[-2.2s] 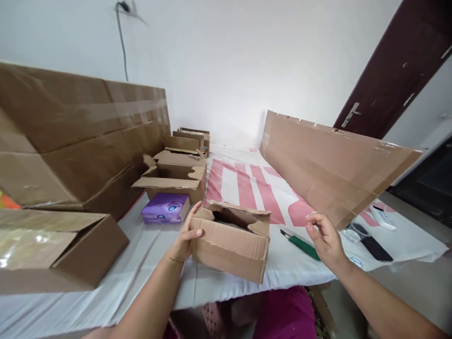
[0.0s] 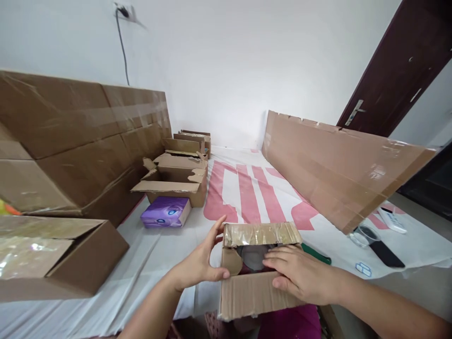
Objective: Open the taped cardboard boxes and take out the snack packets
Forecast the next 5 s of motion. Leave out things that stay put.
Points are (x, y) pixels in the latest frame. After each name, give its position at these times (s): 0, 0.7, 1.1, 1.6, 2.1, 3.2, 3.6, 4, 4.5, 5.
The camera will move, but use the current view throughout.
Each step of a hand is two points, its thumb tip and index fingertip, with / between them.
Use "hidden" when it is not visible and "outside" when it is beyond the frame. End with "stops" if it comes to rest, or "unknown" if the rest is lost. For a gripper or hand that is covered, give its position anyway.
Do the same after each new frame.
small open cardboard box: (260, 268) (261, 254) (263, 255) (250, 253) (232, 250) (237, 272) (236, 274) (236, 267) stops
pink packet with white lid: (254, 258) (254, 258) (251, 250) (245, 227) (284, 231) (275, 271) stops
clear tape strip: hidden hidden hidden hidden hidden hidden hidden (208, 230) (214, 223) (250, 203)
left hand: (231, 274)/(224, 215) (232, 256)/(223, 212) (231, 287)/(225, 216) (217, 263)/(201, 204) (185, 246)/(199, 212) (202, 244)/(198, 237) (203, 244)/(197, 239) (208, 241)/(198, 239) (204, 245)/(200, 240) (203, 246)/(198, 242)
right hand: (273, 281)/(261, 265) (265, 250)/(255, 235) (262, 253)/(250, 243) (263, 229)/(251, 204) (288, 224)/(289, 215) (216, 240)/(214, 243) (214, 232)/(213, 236) (216, 224)/(213, 226) (222, 217)/(220, 218) (252, 196)/(252, 198)

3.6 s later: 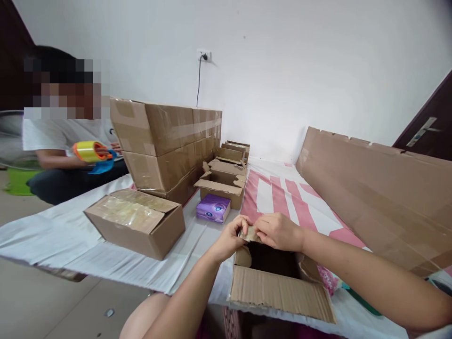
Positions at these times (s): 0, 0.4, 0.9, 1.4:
clear tape strip: hidden (251, 230) (255, 226) (290, 214)
right hand: (258, 233)/(257, 236) (259, 227)/(256, 227) (263, 221)/(261, 222) (292, 207)/(293, 209)

